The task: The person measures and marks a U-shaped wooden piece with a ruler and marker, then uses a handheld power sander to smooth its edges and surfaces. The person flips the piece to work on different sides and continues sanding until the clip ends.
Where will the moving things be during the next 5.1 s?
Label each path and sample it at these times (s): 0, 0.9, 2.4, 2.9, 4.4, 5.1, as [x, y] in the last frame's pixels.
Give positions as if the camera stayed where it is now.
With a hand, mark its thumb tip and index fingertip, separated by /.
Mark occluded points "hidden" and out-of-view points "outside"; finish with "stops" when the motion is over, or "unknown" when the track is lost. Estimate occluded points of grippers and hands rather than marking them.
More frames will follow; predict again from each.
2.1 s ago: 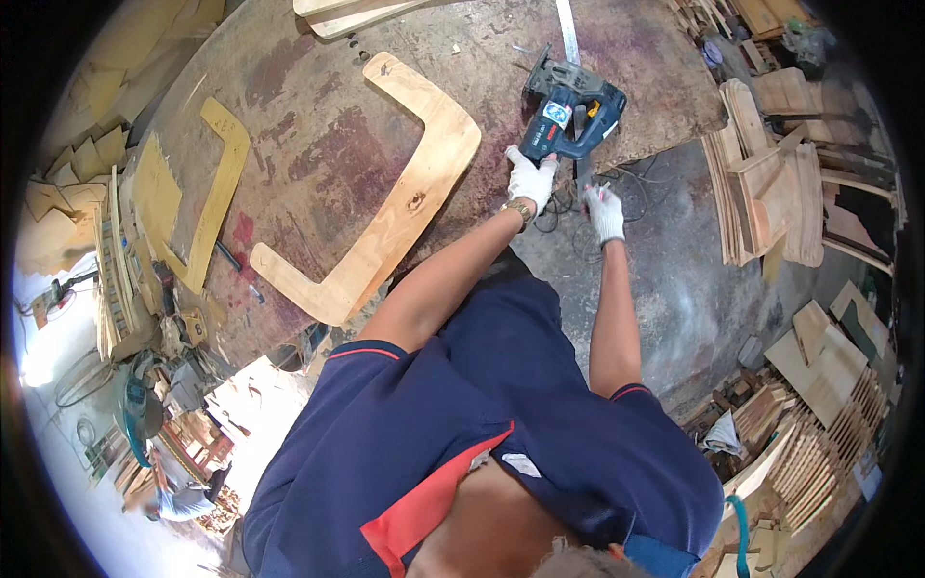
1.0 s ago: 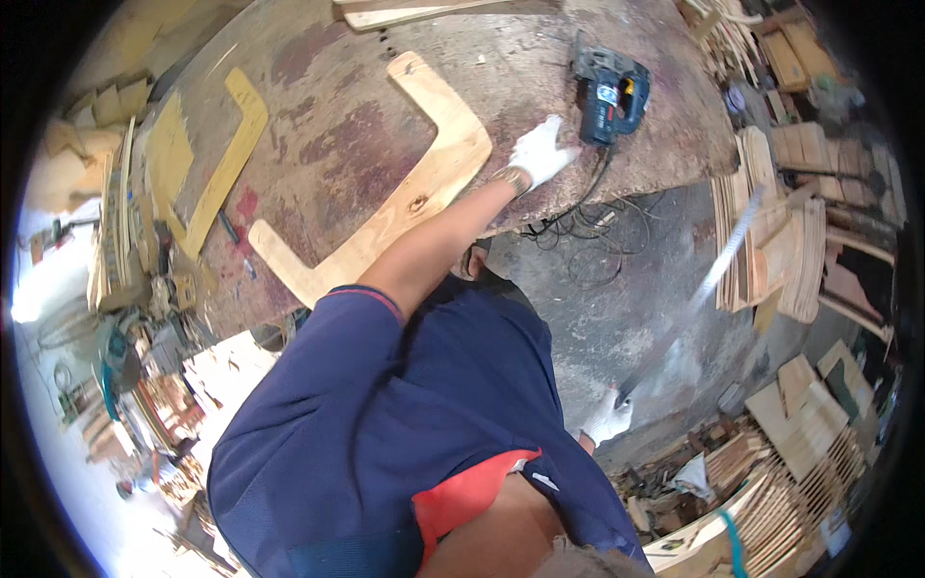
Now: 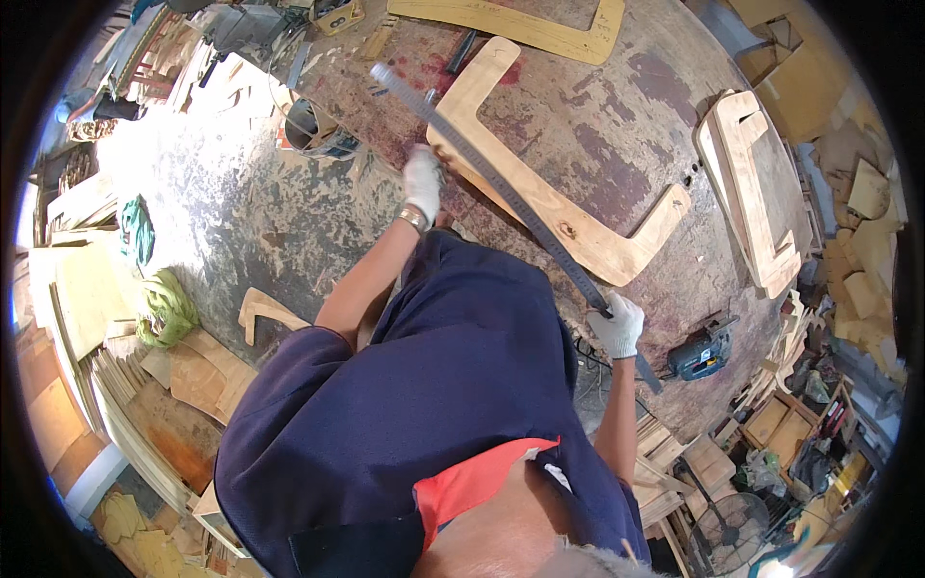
long steel ruler: [517, 207] [534, 212] [546, 222] [532, 222] [527, 220] [524, 219]
white marker pen: [604, 311] [642, 266] [618, 291] [611, 295] stops
left hand: [426, 141]/[443, 144] [393, 124]/[397, 130] [381, 109]/[382, 118] [367, 103]/[371, 113] [367, 106]/[370, 114] [366, 113]/[368, 119]
right hand: [592, 311]/[606, 305] [670, 286]/[649, 272] [616, 274]/[612, 276] [611, 279]/[609, 281] stops

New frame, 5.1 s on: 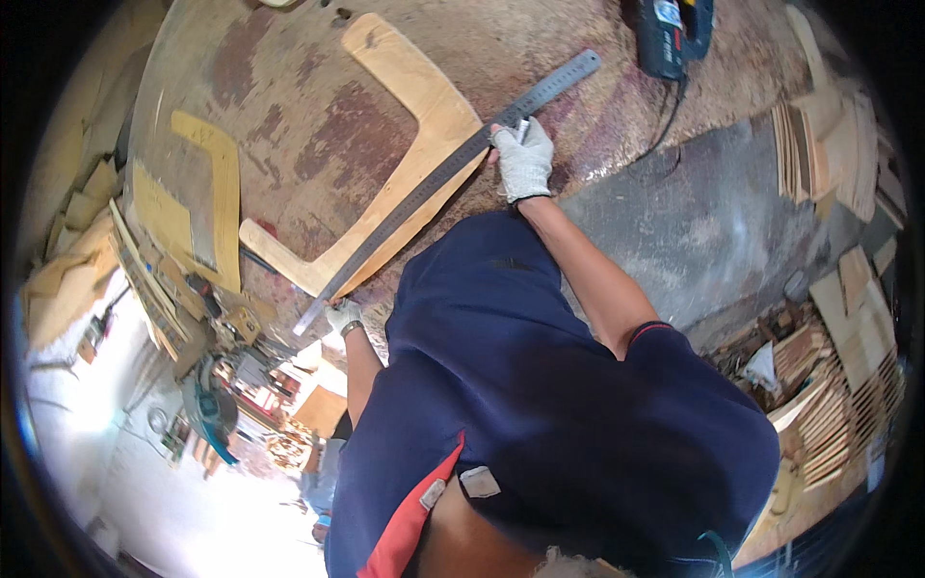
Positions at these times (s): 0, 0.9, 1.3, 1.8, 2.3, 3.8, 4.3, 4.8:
long steel ruler: [419, 195] [389, 210] [387, 207] [385, 208] [387, 206] [400, 203] [420, 189] [434, 184]
left hand: [320, 301]/[324, 302] [337, 277]/[336, 277] [334, 275]/[337, 273] [332, 276]/[335, 273] [333, 276]/[336, 273] [367, 245]/[349, 266] [361, 252]/[342, 277] [359, 261]/[343, 290]
right hand: [494, 124]/[504, 132] [533, 80]/[540, 89] [554, 65]/[552, 73] [547, 65]/[547, 76] [553, 61]/[552, 74] [530, 90]/[535, 91] [503, 117]/[508, 120] [496, 128]/[506, 134]

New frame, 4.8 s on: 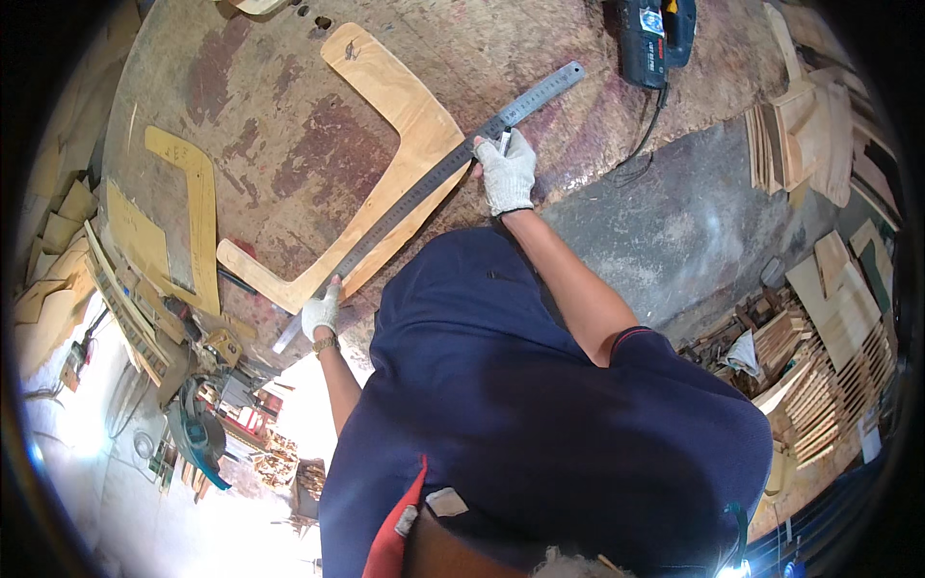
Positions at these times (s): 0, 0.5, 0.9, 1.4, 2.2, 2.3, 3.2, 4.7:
long steel ruler: [413, 197] [414, 200] [414, 200] [404, 205] [361, 233] [360, 233] [363, 236] [368, 222]
white marker pen: [504, 142] [505, 144] [506, 144] [430, 160] [302, 203] [281, 256] [296, 290] [328, 250]
left hand: [339, 277]/[324, 307] [339, 278]/[325, 305] [339, 278]/[326, 298] [345, 273]/[330, 301] [360, 235]/[340, 262] [363, 232]/[338, 261] [332, 244]/[334, 256] [343, 246]/[338, 261]
right hand: [477, 139]/[486, 145] [477, 139]/[489, 147] [478, 138]/[489, 146] [507, 133]/[503, 140] [293, 199]/[300, 195] [272, 254]/[275, 242] [295, 295]/[297, 287] [328, 255]/[334, 246]

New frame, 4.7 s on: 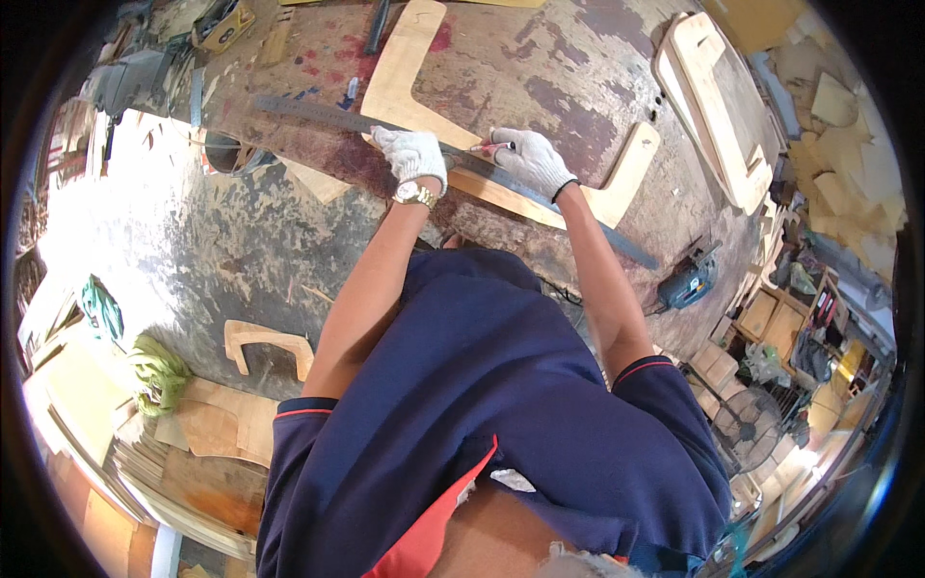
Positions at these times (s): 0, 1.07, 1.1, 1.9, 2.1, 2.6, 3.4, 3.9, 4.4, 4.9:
long steel ruler: [474, 165] [497, 182] [499, 183] [500, 187] [501, 187] [501, 180] [467, 161] [454, 155] [491, 173] [557, 202]
white marker pen: [493, 146] [583, 204] [587, 206] [627, 230] [632, 231] [611, 215] [429, 99] [379, 67] [548, 161] [523, 179]
left hand: [430, 146]/[402, 144] [434, 160]/[392, 152] [434, 160]/[391, 152] [425, 161]/[379, 154] [426, 160]/[380, 152] [442, 161]/[396, 157] [460, 153]/[413, 141] [436, 150]/[411, 140] [445, 160]/[398, 141] [400, 188]/[382, 171]
right hand: [496, 149]/[492, 150] [595, 210]/[585, 201] [598, 212]/[588, 202] [635, 236]/[625, 219] [633, 238]/[627, 222] [609, 220]/[610, 219] [422, 108]/[436, 111] [372, 74]/[377, 67] [517, 212]/[538, 180] [509, 212]/[516, 202]

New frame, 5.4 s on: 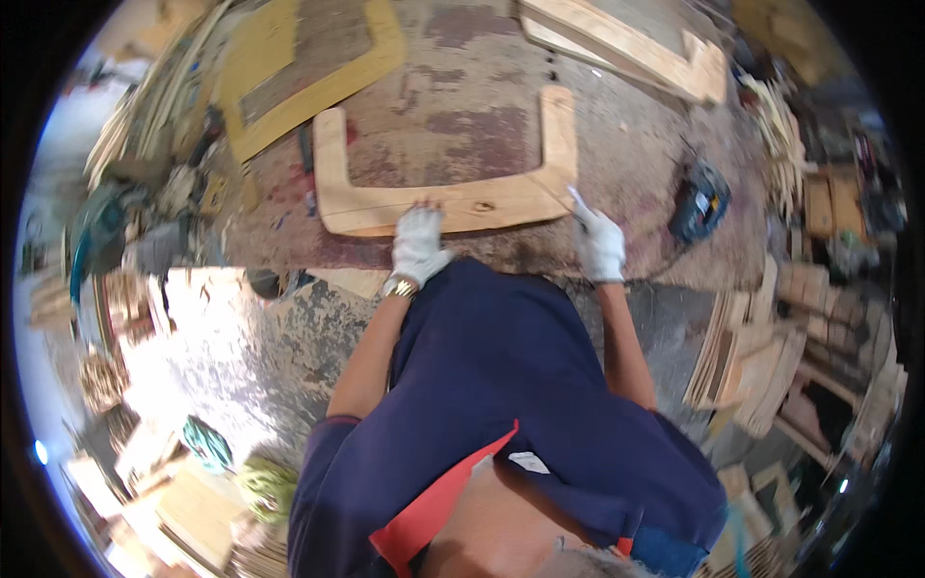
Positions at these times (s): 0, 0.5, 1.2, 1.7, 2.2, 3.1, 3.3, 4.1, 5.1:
long steel ruler: [551, 194] [616, 136] [534, 142] stops
white marker pen: [578, 201] [653, 216] [588, 22] outside outside [181, 15] [181, 13] [161, 187] outside
pale U-shaped plywood piece: [451, 207] [463, 222] [470, 150] [396, 210] [390, 198] [364, 208] [367, 215] [382, 260] [291, 305]
darker U-shaped plywood piece: hidden hidden hidden [474, 168] [458, 159] [398, 180] [400, 184] [409, 274] [502, 239]
left hand: [457, 246]/[440, 204] [477, 244]/[472, 201] [488, 219]/[405, 160] [361, 209]/[258, 153] [240, 94]/[208, 16] [190, 113]/[193, 24] [203, 114]/[203, 20] [252, 209]/[213, 75] [128, 176]/[140, 139]
right hand: [579, 223]/[573, 196] [633, 223]/[642, 219] [545, 85]/[565, 38] [372, 45]/[250, 20] [332, 124]/[249, 49] [272, 152]/[240, 59] [265, 111]/[245, 50] [237, 324]/[264, 148] [453, 9]/outside

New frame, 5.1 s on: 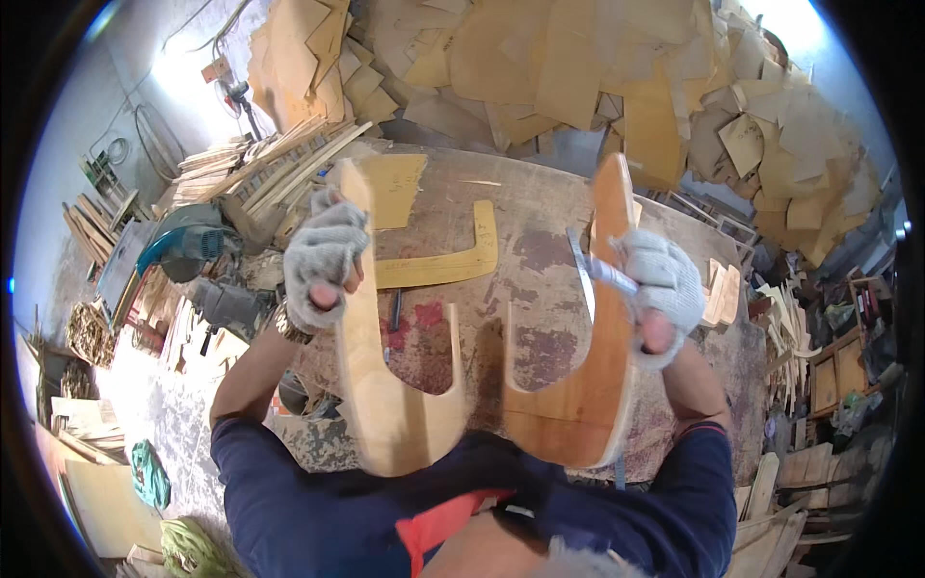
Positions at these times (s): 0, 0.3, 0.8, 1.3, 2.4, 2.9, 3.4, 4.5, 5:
white marker pen: [607, 273] [747, 329] [826, 370] [744, 422] [553, 394] [447, 319] hidden hidden hidden
pale U-shaped plywood piece: [397, 426] [360, 403] [345, 450] [373, 392] [493, 412] [488, 421] [484, 424] [508, 409] [507, 407]
darker U-shaped plywood piece: [575, 419] [622, 397] [629, 452] [586, 434] [513, 374] stops
dark-handled hammer: [396, 309] [396, 309] [396, 309] [396, 309] [396, 309] [396, 309] [426, 277] [580, 392] [566, 402]
left hand: [372, 276]/[365, 248] [256, 221]/[282, 239] [200, 374]/[201, 375] [218, 386]/[223, 382] [405, 365]/[409, 371] [412, 381]/[422, 388] [408, 397]/[415, 403] [408, 373]/[406, 373] [407, 370]/[407, 370]
right hand: [595, 299]/[594, 278] [701, 251]/[705, 249] [792, 407]/[803, 388] [721, 438]/[733, 423] [554, 416]/[553, 398] [435, 321]/[449, 316] [416, 272]/[411, 282] [572, 415]/[566, 419] [561, 424]/[563, 425]

